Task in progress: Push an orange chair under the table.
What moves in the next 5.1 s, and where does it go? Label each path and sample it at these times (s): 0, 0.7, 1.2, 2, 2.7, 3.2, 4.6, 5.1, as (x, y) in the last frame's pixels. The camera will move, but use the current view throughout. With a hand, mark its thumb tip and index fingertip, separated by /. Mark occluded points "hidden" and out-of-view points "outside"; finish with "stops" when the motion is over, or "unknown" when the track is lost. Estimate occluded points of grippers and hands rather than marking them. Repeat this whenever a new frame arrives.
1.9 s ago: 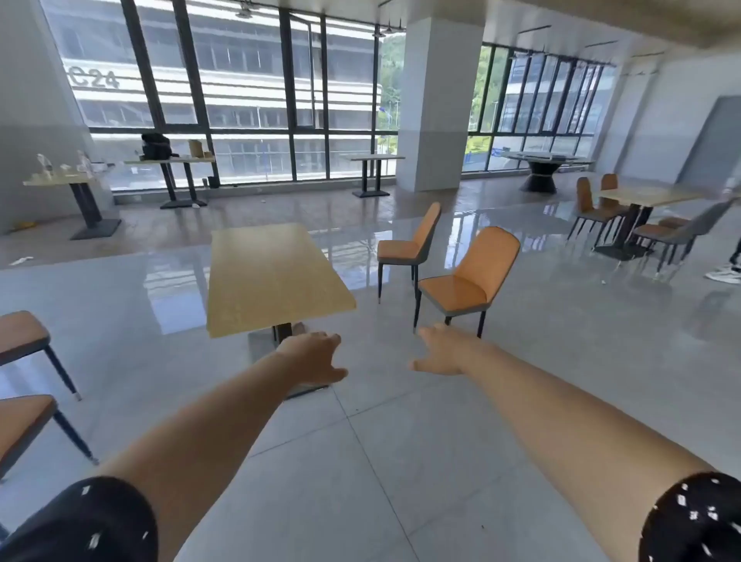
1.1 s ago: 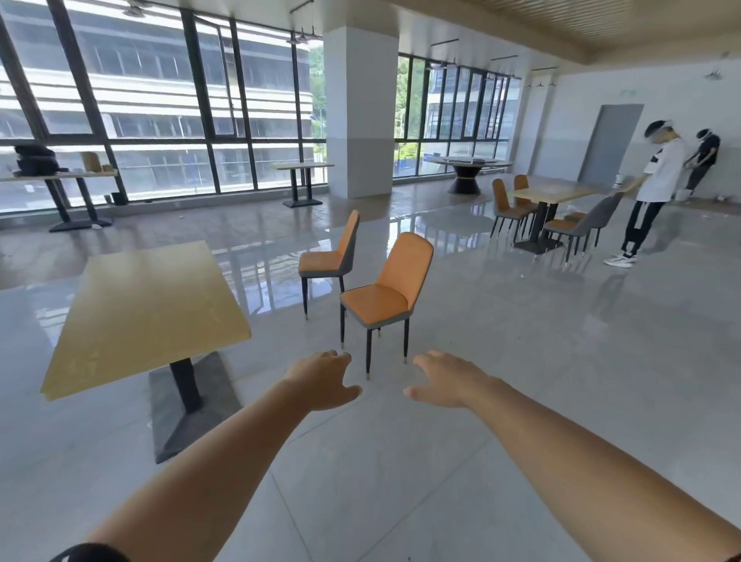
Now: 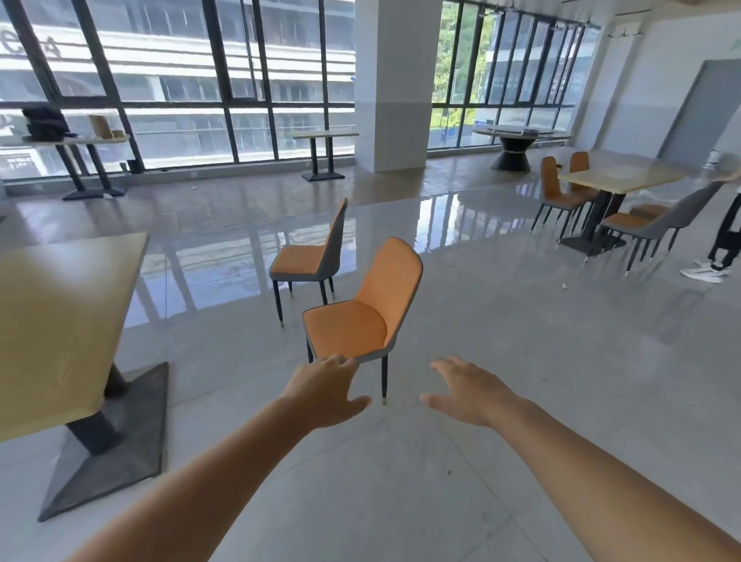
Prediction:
orange chair with grey back: (365, 315) (365, 315) (365, 315) (365, 315) (365, 315) (360, 316) (358, 326) (341, 330)
left hand: (372, 393)/(355, 363) (470, 286)/(449, 271) (456, 252)/(438, 240) (446, 222)/(431, 220) (417, 238)/(403, 243) (422, 242)/(416, 250) (408, 244)/(406, 264) (390, 248)/(390, 267)
right hand: (420, 392)/(433, 364) (511, 275)/(505, 258) (484, 240)/(476, 230) (460, 216)/(447, 210) (415, 225)/(400, 224) (411, 235)/(399, 239) (404, 245)/(392, 250) (387, 247)/(375, 254)

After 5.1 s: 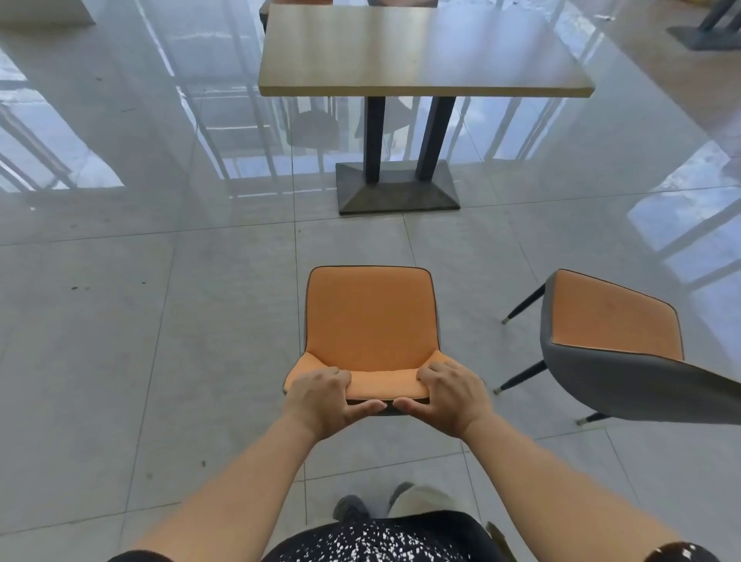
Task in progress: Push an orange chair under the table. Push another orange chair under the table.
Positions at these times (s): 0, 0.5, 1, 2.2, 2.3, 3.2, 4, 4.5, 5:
orange chair with grey back: (372, 340) (373, 300) (376, 263) (368, 199) (367, 195) (366, 184) stops
left hand: (382, 401)/(342, 392) (387, 323)/(350, 325) (401, 259)/(367, 269) (390, 149)/(363, 167) (388, 144)/(362, 162) (381, 132)/(356, 148) (380, 158)/(361, 139) (384, 192)/(367, 169) (391, 206)/(383, 176)
right hand: (394, 398)/(423, 385) (398, 318)/(425, 319) (413, 254)/(433, 260) (397, 150)/(414, 162) (395, 144)/(413, 158) (389, 131)/(406, 146) (405, 159)/(415, 143) (428, 183)/(437, 162) (442, 207)/(465, 178)

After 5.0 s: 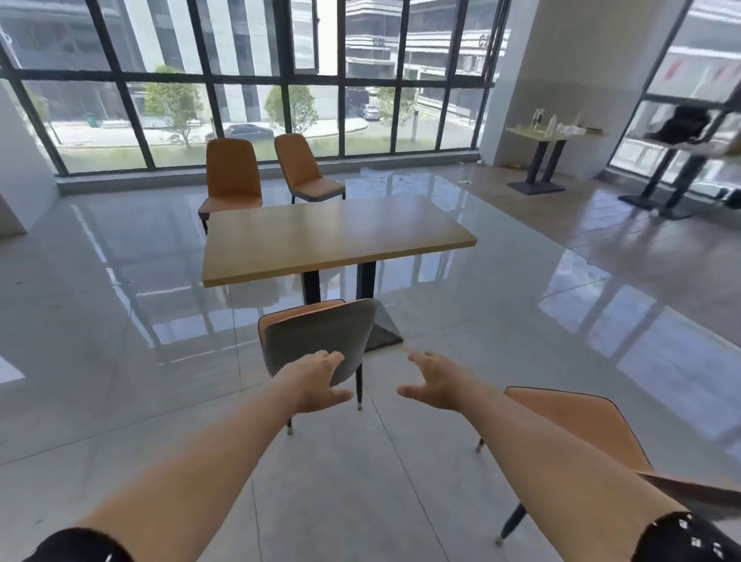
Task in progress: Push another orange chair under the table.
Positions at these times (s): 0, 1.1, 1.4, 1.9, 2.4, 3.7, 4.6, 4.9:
orange chair with stained seat: (591, 446) (591, 446) (591, 446) (585, 464) (578, 464) (529, 432) (470, 413) (461, 410)
left hand: (352, 393)/(339, 362) outside/(694, 529) outside/(725, 529) outside/(719, 498) outside/(704, 502) (700, 447)/(640, 454) (602, 406)/(560, 420) (584, 404)/(540, 416)
right hand: (398, 386)/(411, 352) outside outside outside outside (711, 435)/(693, 438) (601, 400)/(600, 401) (586, 398)/(589, 398)

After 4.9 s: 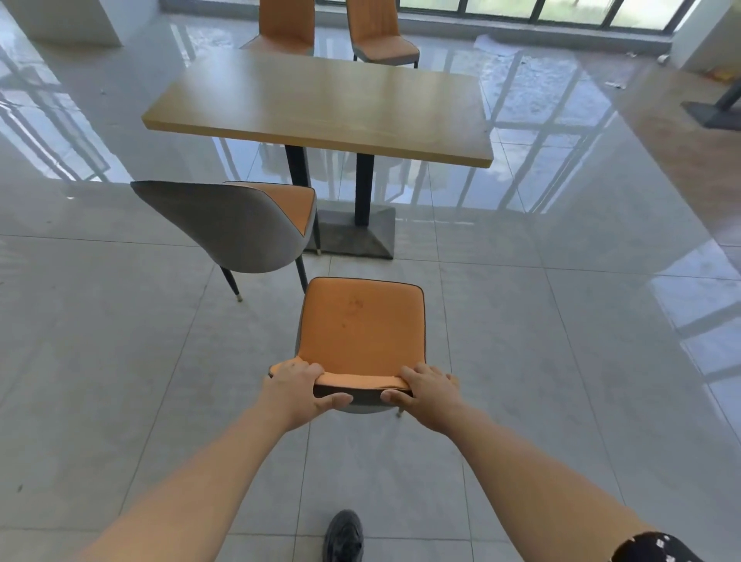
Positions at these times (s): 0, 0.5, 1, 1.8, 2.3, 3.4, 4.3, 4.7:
orange chair with stained seat: (362, 342) (358, 340) (367, 295) (360, 234) (356, 221) (360, 208) (362, 207) (362, 214)
left hand: (352, 394)/(321, 382) (352, 387)/(324, 377) (365, 312)/(338, 312) (351, 226)/(331, 233) (347, 206)/(328, 217) (356, 186)/(337, 199) (358, 187)/(339, 200) (360, 195)/(338, 204)
right hand: (381, 389)/(402, 390) (386, 387)/(402, 381) (393, 314)/(407, 316) (374, 230)/(388, 238) (370, 213)/(383, 223) (377, 190)/(387, 203) (380, 186)/(390, 200) (380, 197)/(399, 202)

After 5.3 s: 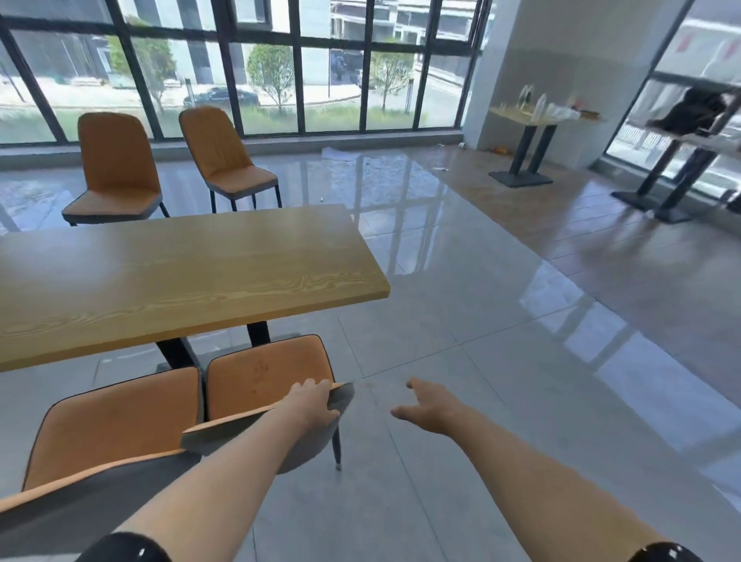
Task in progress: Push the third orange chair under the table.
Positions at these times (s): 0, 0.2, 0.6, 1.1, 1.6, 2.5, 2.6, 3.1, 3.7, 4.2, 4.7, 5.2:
left hand: (337, 408)/(328, 394) (391, 402)/(379, 372) (458, 380)/(446, 351) (477, 305)/(465, 290) (462, 248)/(453, 239) (441, 181)/(430, 177) (433, 177)/(423, 173) (394, 150)/(385, 148) (382, 126)/(372, 126) (363, 115)/(355, 115) (328, 99)/(320, 99) (305, 93)/(297, 93)
right hand: (392, 409)/(411, 382) (445, 415)/(459, 383) (533, 397)/(540, 369) (526, 312)/(534, 295) (501, 246)/(506, 234) (468, 177)/(467, 171) (460, 172)/(460, 166) (418, 144)/(418, 141) (399, 121)/(398, 119) (375, 112)/(372, 110) (338, 98)/(336, 97) (314, 90)/(311, 90)

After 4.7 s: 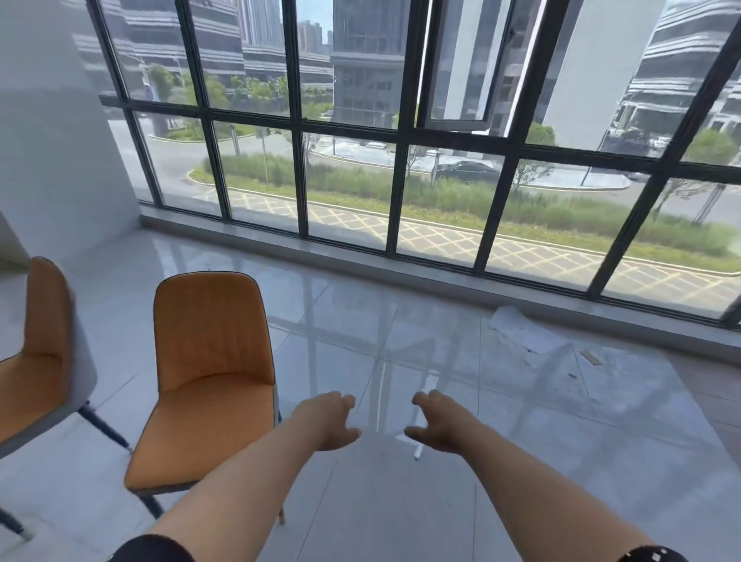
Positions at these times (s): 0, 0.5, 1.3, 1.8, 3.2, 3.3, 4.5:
left hand: (359, 428)/(350, 400) (362, 325)/(350, 314) (315, 263)/(303, 261) (275, 242)/(262, 243) (175, 261)/(159, 276) (176, 265)/(161, 280) (224, 268)/(235, 279)
right hand: (406, 427)/(416, 397) (394, 318)/(399, 307) (335, 254)/(334, 247) (292, 231)/(288, 226) (171, 257)/(149, 263) (170, 261)/(148, 269) (207, 267)/(193, 286)

